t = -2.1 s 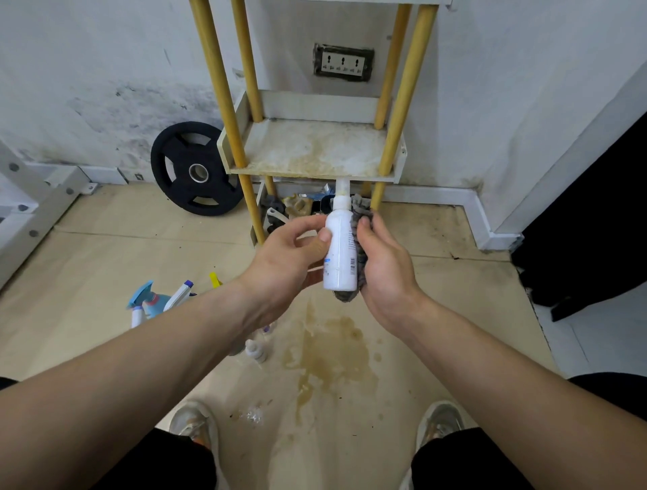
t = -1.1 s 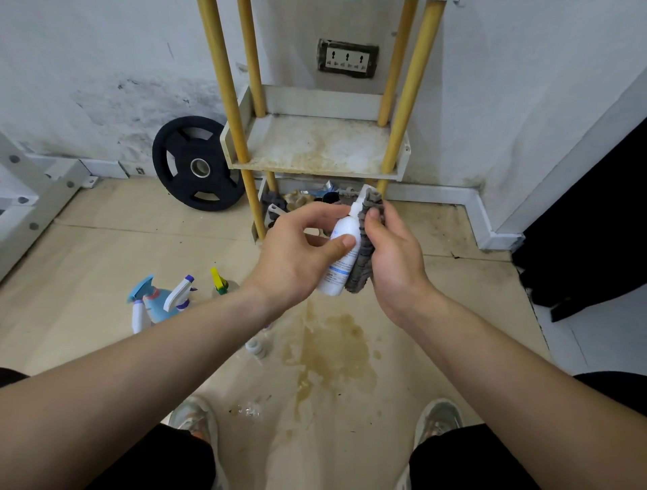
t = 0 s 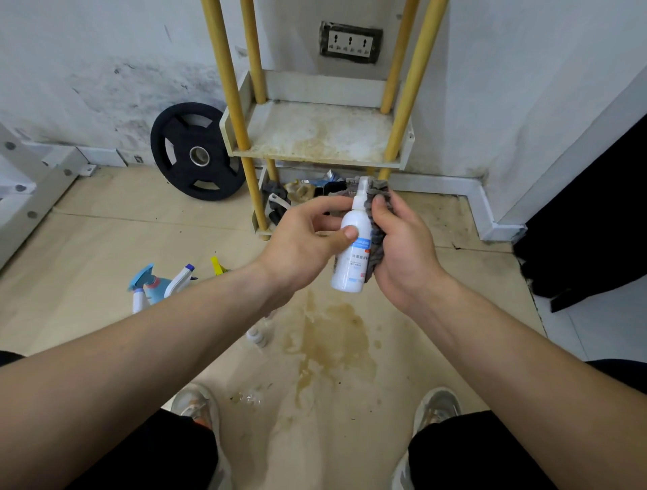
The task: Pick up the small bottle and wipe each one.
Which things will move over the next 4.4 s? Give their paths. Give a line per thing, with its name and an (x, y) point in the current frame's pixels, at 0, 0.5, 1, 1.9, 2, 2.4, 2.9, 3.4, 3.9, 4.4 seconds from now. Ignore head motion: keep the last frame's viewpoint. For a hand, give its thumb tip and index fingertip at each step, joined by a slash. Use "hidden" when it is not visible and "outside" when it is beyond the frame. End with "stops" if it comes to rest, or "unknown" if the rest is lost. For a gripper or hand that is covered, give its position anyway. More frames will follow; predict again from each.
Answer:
small white spray bottle with blue and red label: (353, 248) (334, 234) (345, 236) (346, 233) (344, 234) (346, 230) (340, 231) (341, 220) (336, 243) (324, 236)
gray cleaning cloth: (375, 227) (346, 260) (353, 268) (360, 250) (357, 251) (360, 247) (355, 249) (353, 267) (358, 272) (347, 221)
left hand: (351, 229)/(356, 207) (337, 215)/(330, 203) (336, 223)/(336, 207) (334, 220)/(334, 209) (338, 221)/(329, 208) (329, 213)/(344, 205) (337, 209)/(338, 204) (321, 235)/(346, 201) (347, 266)/(343, 223) (350, 251)/(332, 230)
right hand: (373, 201)/(354, 197) (348, 218)/(335, 204) (351, 214)/(350, 199) (355, 209)/(352, 186) (355, 209)/(355, 183) (358, 209)/(354, 187) (354, 214)/(349, 189) (361, 222)/(337, 221) (358, 226)/(344, 221) (349, 226)/(332, 204)

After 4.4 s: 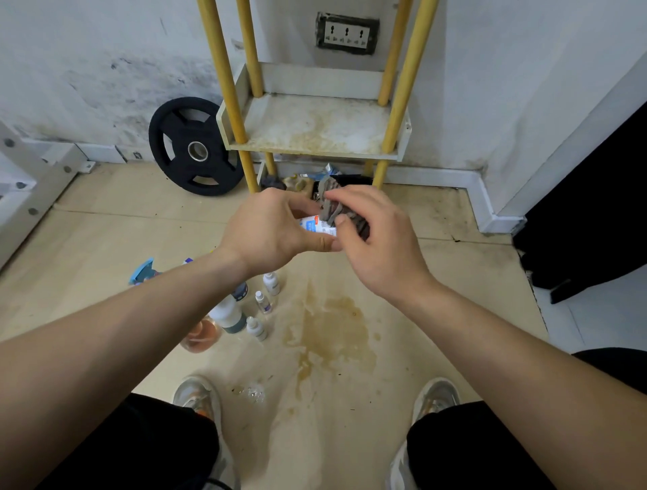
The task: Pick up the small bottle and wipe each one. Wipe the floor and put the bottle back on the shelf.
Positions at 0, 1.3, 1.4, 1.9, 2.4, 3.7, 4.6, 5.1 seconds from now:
small white spray bottle with blue and red label: (319, 225) (334, 243) (325, 245) (336, 245) (311, 234) (284, 340) (268, 360) (250, 357)
gray cleaning cloth: (342, 210) (355, 249) (352, 230) (362, 253) (365, 273) (336, 313) (335, 404) (315, 285)
left hand: (345, 240)/(328, 219) (341, 233)/(345, 241) (339, 225)/(341, 240) (347, 260)/(340, 244) (319, 248)/(312, 230) (285, 348)/(281, 334) (265, 370)/(263, 352) (248, 367)/(245, 351)
right hand: (344, 215)/(327, 194) (365, 208)/(343, 210) (350, 216)/(343, 191) (342, 212)/(359, 203) (351, 234)/(352, 238) (330, 312)/(342, 294) (310, 417)/(307, 389) (305, 288)/(321, 270)

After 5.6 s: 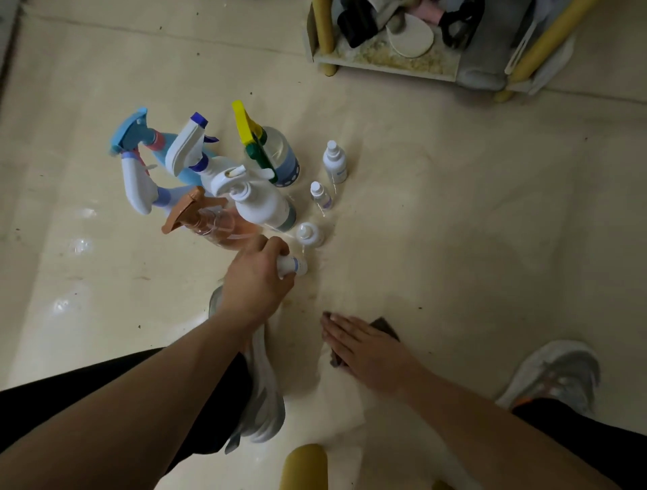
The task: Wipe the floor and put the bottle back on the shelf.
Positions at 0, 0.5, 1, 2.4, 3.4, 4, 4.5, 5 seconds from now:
small white spray bottle with blue and red label: (289, 266) (285, 276) (263, 270) (288, 296) hidden hidden (318, 271) (361, 168)
gray cleaning cloth: (370, 335) (354, 308) (357, 222) (401, 294) (338, 224) (342, 203) (363, 217) (466, 113)
small white mist bottle: (335, 162) (335, 162) (335, 162) (335, 162) (335, 162) (328, 164) (344, 169) (428, 72)
small clear bottle with purple label: (320, 195) (320, 195) (320, 195) (320, 195) (331, 186) (344, 182) (356, 179) (446, 88)
small squat white bottle with clear cap: (309, 235) (309, 235) (309, 235) (309, 235) (309, 230) hidden hidden (369, 143)
left hand: (289, 276)/(281, 255) (289, 284)/(279, 264) (266, 279)/(257, 257) (286, 297)/(285, 275) (294, 257)/(314, 227) (304, 237)/(323, 210) (321, 255)/(327, 232) (372, 151)/(370, 107)
right hand: (344, 358)/(331, 330) (383, 281)/(385, 254) (358, 253)/(362, 216) (403, 313)/(401, 294) (318, 187)/(331, 183) (316, 173)/(330, 165) (342, 185)/(353, 179) (430, 64)/(446, 57)

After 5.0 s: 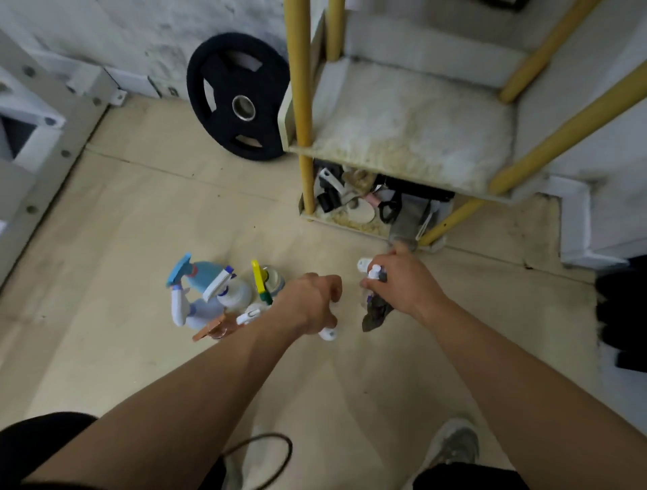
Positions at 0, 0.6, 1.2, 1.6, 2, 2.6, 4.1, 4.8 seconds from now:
small white spray bottle with blue and red label: (328, 329) hidden hidden outside outside outside outside outside
gray cleaning cloth: (376, 310) hidden hidden outside outside outside (471, 264) (249, 311)
small white mist bottle: (365, 266) hidden hidden outside outside outside outside outside
small clear bottle with purple label: (372, 281) hidden hidden outside outside outside outside outside
small squat white bottle with clear cap: (333, 306) hidden hidden hidden outside outside outside outside

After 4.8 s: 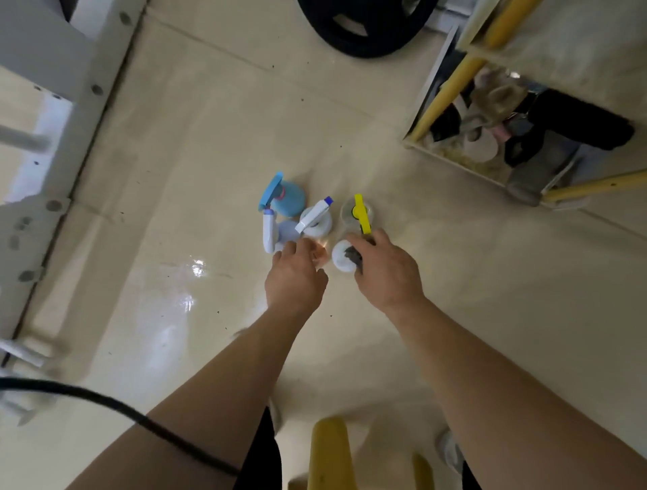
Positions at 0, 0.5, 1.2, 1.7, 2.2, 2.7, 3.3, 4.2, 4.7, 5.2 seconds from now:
gray cleaning cloth: (355, 256) (355, 263) (403, 268) (450, 273) hidden hidden hidden hidden hidden hidden
translucent orange spray bottle: (316, 254) (318, 253) (327, 253) (362, 263) hidden hidden hidden hidden hidden hidden
white spray bottle with dark blue nozzle: (315, 220) (315, 220) (317, 218) (355, 215) hidden hidden hidden hidden hidden hidden
white spray bottle with teal base: (345, 256) (347, 259) (351, 251) (413, 290) hidden hidden hidden hidden hidden hidden
clear spray bottle with yellow-green trigger: (358, 213) (358, 213) (360, 213) (443, 247) hidden hidden hidden hidden hidden hidden
left hand: (316, 271)/(311, 250) (299, 271)/(303, 264) (314, 238)/(311, 239) (355, 236)/(341, 239) unknown
right hand: (364, 263)/(349, 243) (366, 281)/(366, 273) (358, 228)/(364, 224) (461, 280)/(452, 275) unknown

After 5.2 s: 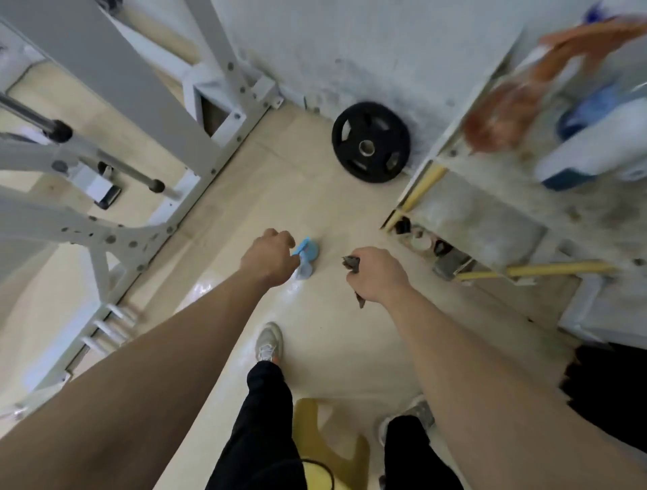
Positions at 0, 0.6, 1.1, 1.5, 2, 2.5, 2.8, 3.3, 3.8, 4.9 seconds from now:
gray cleaning cloth: (354, 273) (303, 252) (315, 251) (387, 234) outside outside outside outside outside outside
white spray bottle with dark blue nozzle: (606, 39) (606, 39) (606, 39) (606, 39) (606, 39) (606, 39) (606, 39) (606, 39) (606, 39) (599, 17)
light blue spray bottle with pink collar: (307, 250) (302, 249) (315, 254) (369, 239) outside outside outside outside outside hidden
lavender spray bottle with white trigger: (303, 269) (300, 263) (302, 264) (348, 255) outside outside outside outside outside outside
left hand: (296, 255)/(290, 244) (303, 267)/(288, 261) (298, 263)/(296, 266) (341, 253)/(338, 256) outside outside outside outside outside (591, 39)/(594, 30)
right hand: (356, 275)/(352, 275) (303, 256)/(299, 240) (317, 251)/(317, 247) (383, 231)/(385, 230) outside outside outside outside outside outside

